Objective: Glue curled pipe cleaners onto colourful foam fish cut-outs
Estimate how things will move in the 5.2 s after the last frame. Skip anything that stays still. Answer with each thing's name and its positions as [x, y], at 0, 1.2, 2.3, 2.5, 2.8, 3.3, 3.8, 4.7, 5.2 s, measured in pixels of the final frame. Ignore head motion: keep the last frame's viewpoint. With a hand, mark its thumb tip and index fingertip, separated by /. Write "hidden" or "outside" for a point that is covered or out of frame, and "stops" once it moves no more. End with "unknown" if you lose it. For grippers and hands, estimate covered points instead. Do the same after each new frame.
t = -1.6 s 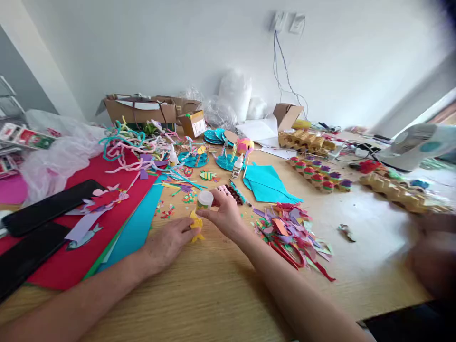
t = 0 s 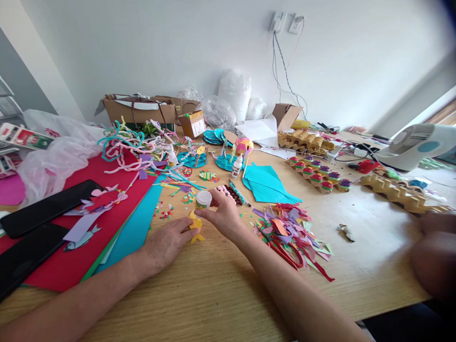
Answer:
small glue bottle: [203, 201] [204, 204] [217, 194] [218, 194] [219, 194] [221, 196] [216, 201] [220, 194] [243, 179]
left hand: [185, 233]/[200, 233] [187, 233]/[201, 233] [185, 231]/[200, 234] [182, 231]/[197, 235] [180, 233]/[195, 236] [187, 234]/[193, 240] [186, 235]/[194, 239] [185, 235]/[195, 240] [182, 213]/[194, 215]
right hand: [194, 211]/[202, 205] [195, 214]/[203, 207] [213, 195]/[216, 190] [220, 189]/[222, 190] [224, 186]/[226, 191] [225, 185]/[226, 190] [215, 197]/[219, 193] [225, 190]/[228, 190] [249, 175]/[252, 175]

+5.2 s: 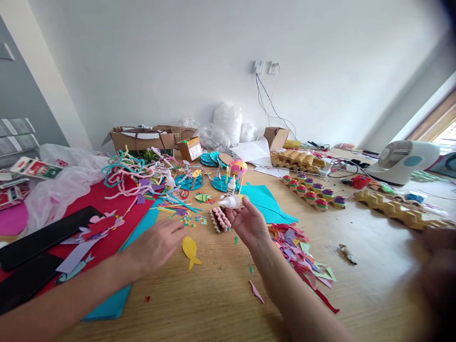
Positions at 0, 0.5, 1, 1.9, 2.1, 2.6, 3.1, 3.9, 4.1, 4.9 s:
small glue bottle: [234, 201] [237, 200] [237, 201] [219, 215] [209, 229] [190, 239] [174, 252] [190, 234] [199, 224] [178, 252]
light green foam fish: hidden hidden hidden [176, 274] [172, 276] [168, 276] [160, 287] [163, 288] [157, 269] [161, 291]
left hand: [176, 238]/[188, 239] [206, 202]/[207, 196] unknown
right hand: [239, 197]/[242, 198] [243, 196]/[244, 197] [242, 195]/[244, 197] [223, 209]/[224, 205] [209, 226]/[212, 219] [180, 250]/[188, 233] [162, 269]/[169, 248] [181, 242]/[191, 227] [192, 229]/[202, 216] [166, 267]/[175, 247]

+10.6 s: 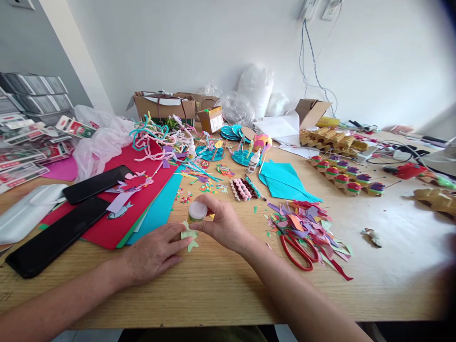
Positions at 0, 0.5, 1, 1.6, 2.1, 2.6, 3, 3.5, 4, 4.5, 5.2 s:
small glue bottle: [197, 213] [201, 212] [199, 210] [200, 211] [197, 213] [197, 214] [198, 214] [216, 202] [224, 195] [229, 202] [266, 182]
left hand: [180, 252]/[195, 242] [180, 253]/[195, 242] [180, 253]/[195, 243] [181, 253]/[195, 243] [180, 253]/[195, 242] [180, 253]/[195, 243] [179, 253]/[195, 243] [178, 253]/[189, 242] [173, 250]/[185, 241] [223, 212]/[222, 196] [250, 215]/[250, 213]
right hand: [189, 226]/[194, 211] [192, 225]/[196, 209] [191, 225]/[195, 208] [192, 225]/[195, 209] [191, 226]/[195, 211] [189, 227]/[193, 215] [191, 226]/[196, 212] [219, 195]/[222, 197] [229, 187]/[228, 190] [237, 202]/[235, 201] [262, 188]/[264, 194]

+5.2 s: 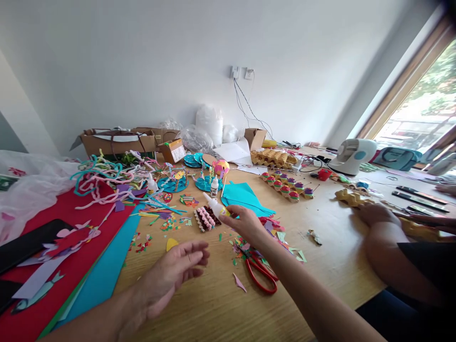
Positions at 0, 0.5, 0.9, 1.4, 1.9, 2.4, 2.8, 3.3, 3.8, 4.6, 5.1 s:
pink curled pipe cleaner: hidden hidden hidden [207, 212] [210, 202] [182, 244] [180, 244] [180, 245] [178, 245] stops
left hand: [204, 251]/[208, 247] [177, 260]/[180, 259] [169, 247]/[173, 248] [166, 250]/[170, 250] [153, 241]/[157, 240] [149, 248]/[170, 243] [156, 254]/[180, 246] [159, 252]/[182, 248] [159, 252]/[181, 248] [164, 250]/[182, 251] [160, 249]/[180, 248]
right hand: [219, 216]/[223, 220] [226, 211]/[232, 214] [223, 208]/[230, 210] [210, 214]/[210, 216] [213, 203]/[212, 207] [191, 241]/[184, 244] [188, 242]/[184, 246] [188, 244]/[183, 246] [183, 247]/[181, 249] [183, 253]/[182, 253] [183, 253]/[182, 251]

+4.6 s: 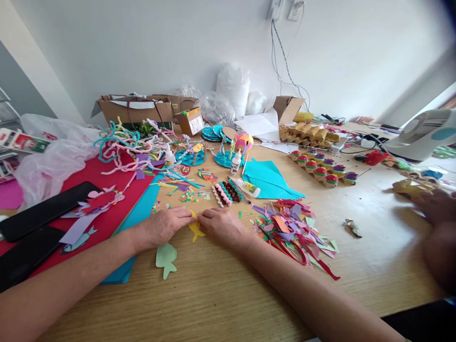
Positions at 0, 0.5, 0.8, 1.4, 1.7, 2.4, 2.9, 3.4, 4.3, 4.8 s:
pink curled pipe cleaner: [195, 219] [195, 218] [195, 218] [195, 219] [196, 219] [197, 218] [201, 218] [208, 213] [209, 212] [197, 224]
pink curled pipe cleaner: [222, 195] [222, 195] [222, 195] [222, 195] [222, 195] [222, 195] [222, 195] [218, 189] [215, 187] [191, 222]
left hand: [183, 220]/[200, 223] [179, 219]/[198, 220] [183, 221]/[198, 224] [184, 220]/[197, 223] [185, 221]/[199, 223] [185, 221]/[198, 223] [187, 221]/[200, 224] [183, 220]/[199, 225] [190, 218]/[200, 223] [182, 222]/[190, 214]
right hand: [201, 225]/[200, 225] [201, 225]/[199, 223] [202, 224]/[200, 223] [203, 225]/[198, 223] [204, 224]/[198, 224] [203, 224]/[199, 223] [210, 214]/[200, 215] [222, 192]/[224, 194] [223, 190]/[220, 195] [203, 223]/[199, 226]

